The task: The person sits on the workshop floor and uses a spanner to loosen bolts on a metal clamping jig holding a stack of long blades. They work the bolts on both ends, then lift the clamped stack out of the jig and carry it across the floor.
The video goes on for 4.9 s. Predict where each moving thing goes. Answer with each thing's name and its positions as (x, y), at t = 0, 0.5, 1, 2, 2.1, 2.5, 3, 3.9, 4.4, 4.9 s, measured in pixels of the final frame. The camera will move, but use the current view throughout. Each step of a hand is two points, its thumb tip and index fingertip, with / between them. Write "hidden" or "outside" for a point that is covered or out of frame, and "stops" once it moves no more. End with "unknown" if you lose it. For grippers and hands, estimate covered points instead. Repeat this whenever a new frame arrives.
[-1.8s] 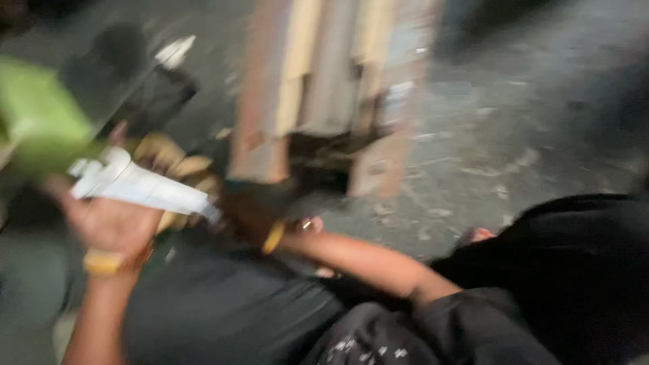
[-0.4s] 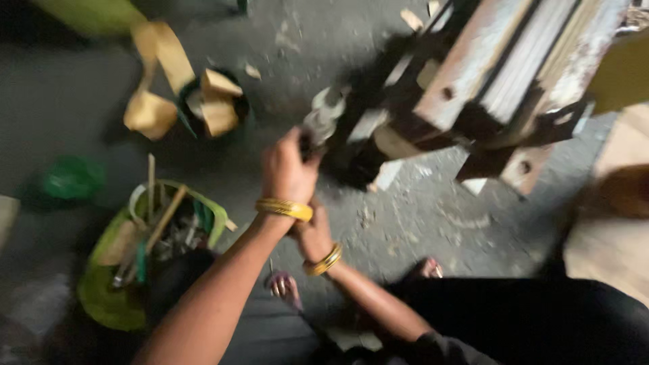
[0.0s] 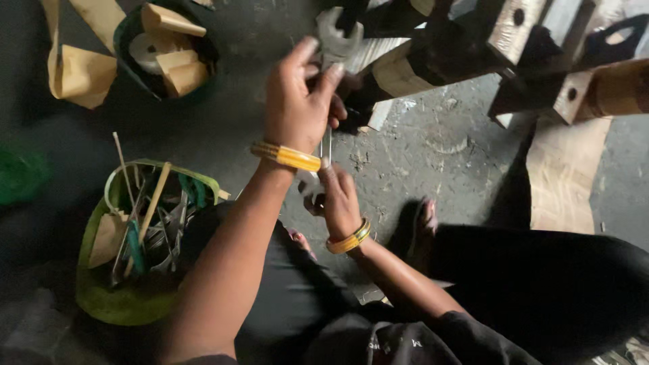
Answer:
long silver open-ended spanner: (326, 142) (361, 174) (406, 196) (563, 114) (562, 110) (554, 148) (510, 160) (542, 192) (556, 197) (559, 201)
steel open-ended spanner: (324, 106) (344, 78) (350, 87) (331, 103) (337, 105) (350, 116) (348, 113) hidden hidden hidden
left hand: (341, 66)/(320, 35) (361, 57)/(367, 23) (371, 50)/(375, 28) (373, 38)/(372, 20) (380, 39)/(381, 21) (398, 53)/(394, 59) (393, 61)/(391, 59) unknown
right hand: (330, 164)/(318, 174) (370, 201)/(364, 214) (426, 218)/(421, 210) (590, 149)/(564, 135) (589, 144)/(562, 131) (587, 172)/(564, 153) (534, 200)/(524, 182) (562, 206)/(552, 197) (578, 215)/(564, 206) (575, 211)/(574, 202)

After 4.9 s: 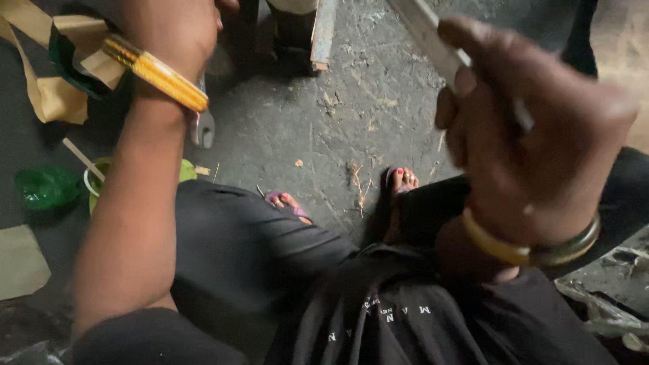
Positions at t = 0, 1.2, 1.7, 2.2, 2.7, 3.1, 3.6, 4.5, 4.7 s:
long silver open-ended spanner: (441, 49) (373, 52) (385, 94) (409, 122) (385, 155) (381, 131) (425, 51) (432, 21) (419, 15)
steel open-ended spanner: hidden (230, 65) (239, 77) hidden hidden hidden (206, 72) (196, 71) (198, 71)
right hand: (477, 58)/(460, 41) (373, 84)/(385, 118) (378, 132)/(379, 165) (397, 161)/(404, 206) (357, 178)/(349, 180) (371, 141)/(368, 135) (414, 98)/(401, 109) (474, 32)/(428, 53) (467, 25)/(426, 47)

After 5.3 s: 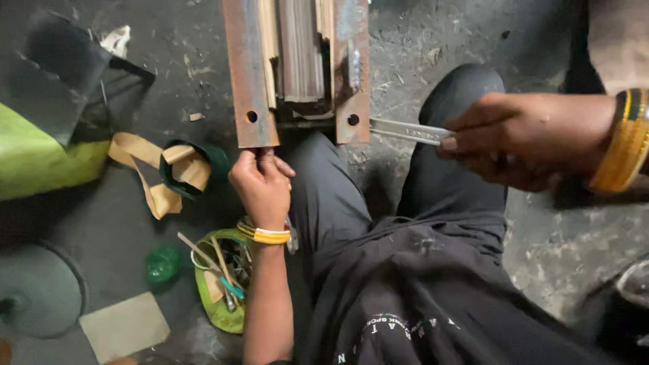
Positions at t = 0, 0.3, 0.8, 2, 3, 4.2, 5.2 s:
long silver open-ended spanner: (426, 135) (433, 134) (449, 167) (393, 144) (444, 155) (435, 151) (387, 112)
steel open-ended spanner: (282, 201) hidden hidden (286, 190) (280, 191) (291, 189) (289, 210)
left hand: (268, 144)/(276, 159) (277, 146)/(285, 159) (286, 145)/(291, 158) (272, 136)/(281, 143) (268, 136)/(272, 145) (277, 133)/(282, 151) (266, 169)/(276, 164)
right hand: (459, 139)/(459, 157) (444, 141)/(490, 173) (464, 194)/(482, 214) (384, 155)/(396, 167) (443, 177)/(438, 192) (450, 186)/(468, 197) (392, 76)/(405, 81)

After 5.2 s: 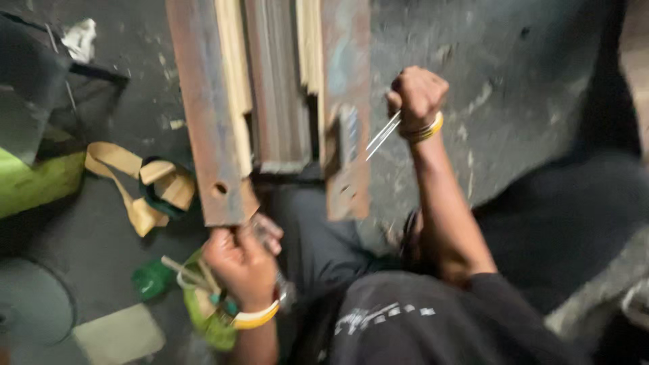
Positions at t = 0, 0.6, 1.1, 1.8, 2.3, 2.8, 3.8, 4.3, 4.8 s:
long silver open-ended spanner: (384, 134) (401, 74) (416, 32) (431, 136) (436, 234) (412, 200) (388, 63) (387, 75) (420, 131)
steel open-ended spanner: (272, 259) (256, 248) (254, 235) (259, 214) (269, 228) (275, 234) (258, 243) (256, 241) (252, 229)
left hand: (245, 212)/(256, 204) (239, 206)/(253, 214) (239, 196)/(253, 205) (239, 154)/(247, 166) (252, 171)/(262, 182) (262, 176)/(271, 193) (237, 199)/(246, 207) (234, 198)/(244, 203) (232, 175)/(242, 181)
right hand: (390, 96)/(405, 98) outside outside (626, 90)/(553, 122) (470, 269)/(455, 207) (421, 234)/(426, 236) outside outside (583, 43)/(534, 85)

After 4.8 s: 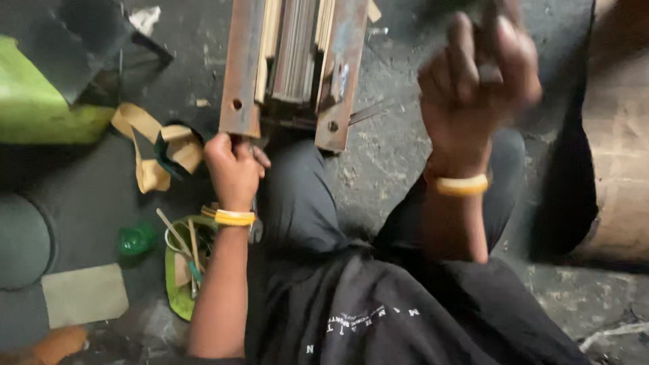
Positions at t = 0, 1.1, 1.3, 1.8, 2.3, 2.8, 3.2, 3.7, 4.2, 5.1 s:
long silver open-ended spanner: (401, 99) (379, 189) (361, 192) (362, 113) (364, 86) (300, 103) (355, 80) (350, 195) (354, 198) (367, 174)
steel open-ended spanner: (251, 185) (263, 188) (261, 190) (251, 195) (241, 198) (215, 200) (212, 198) (233, 200) (247, 182) (267, 180)
left hand: (246, 134)/(253, 141) (261, 134)/(267, 145) (260, 141)/(265, 151) (242, 150)/(245, 157) (229, 150)/(233, 156) (202, 150)/(203, 150) (201, 145)/(206, 150) (219, 141)/(224, 144) (237, 126)/(241, 135) (263, 123)/(266, 135)
right hand: (511, 45)/(481, 72) (387, 229)/(395, 242) (367, 212)/(371, 216) (375, 82)/(379, 78) (382, 45)/(403, 34) (341, 45)/(342, 60) (369, 13)/(364, 29) (361, 282)/(372, 265) (373, 256)/(368, 201) (371, 209)/(374, 187)

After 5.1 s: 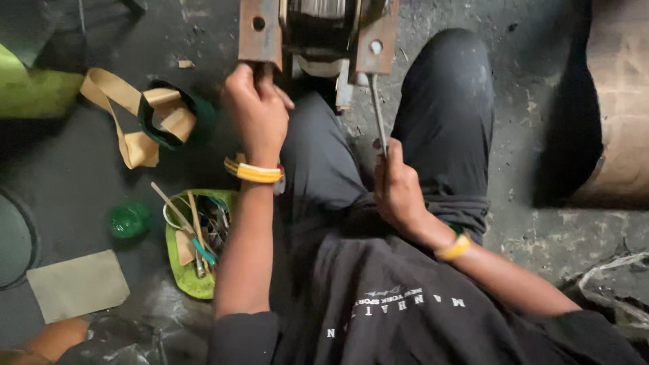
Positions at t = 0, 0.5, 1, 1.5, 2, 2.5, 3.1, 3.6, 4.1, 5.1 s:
long silver open-ended spanner: (380, 122) (377, 33) (417, 15) (397, 171) (405, 130) (463, 95) (410, 122) (380, 64) (373, 67) (356, 73)
steel open-ended spanner: (276, 132) (261, 145) (250, 142) (226, 123) (240, 121) (263, 126) (267, 134) (259, 140) (257, 137) (227, 146)
left hand: (268, 65)/(272, 80) (248, 77)/(254, 85) (232, 82)/(232, 88) (211, 60)/(200, 57) (225, 57)/(208, 48) (258, 53)/(258, 64) (260, 60)/(263, 74) (245, 80)/(250, 89) (243, 78)/(245, 87) (212, 83)/(210, 86)
right hand: (385, 159)/(388, 134) (394, 9)/outside (468, 5)/outside (435, 176)/(431, 157) (430, 169)/(419, 145) (490, 115)/(468, 107) (429, 160)/(427, 127) (410, 38)/(407, 28) (509, 5)/(519, 7) (398, 68)/(402, 60)

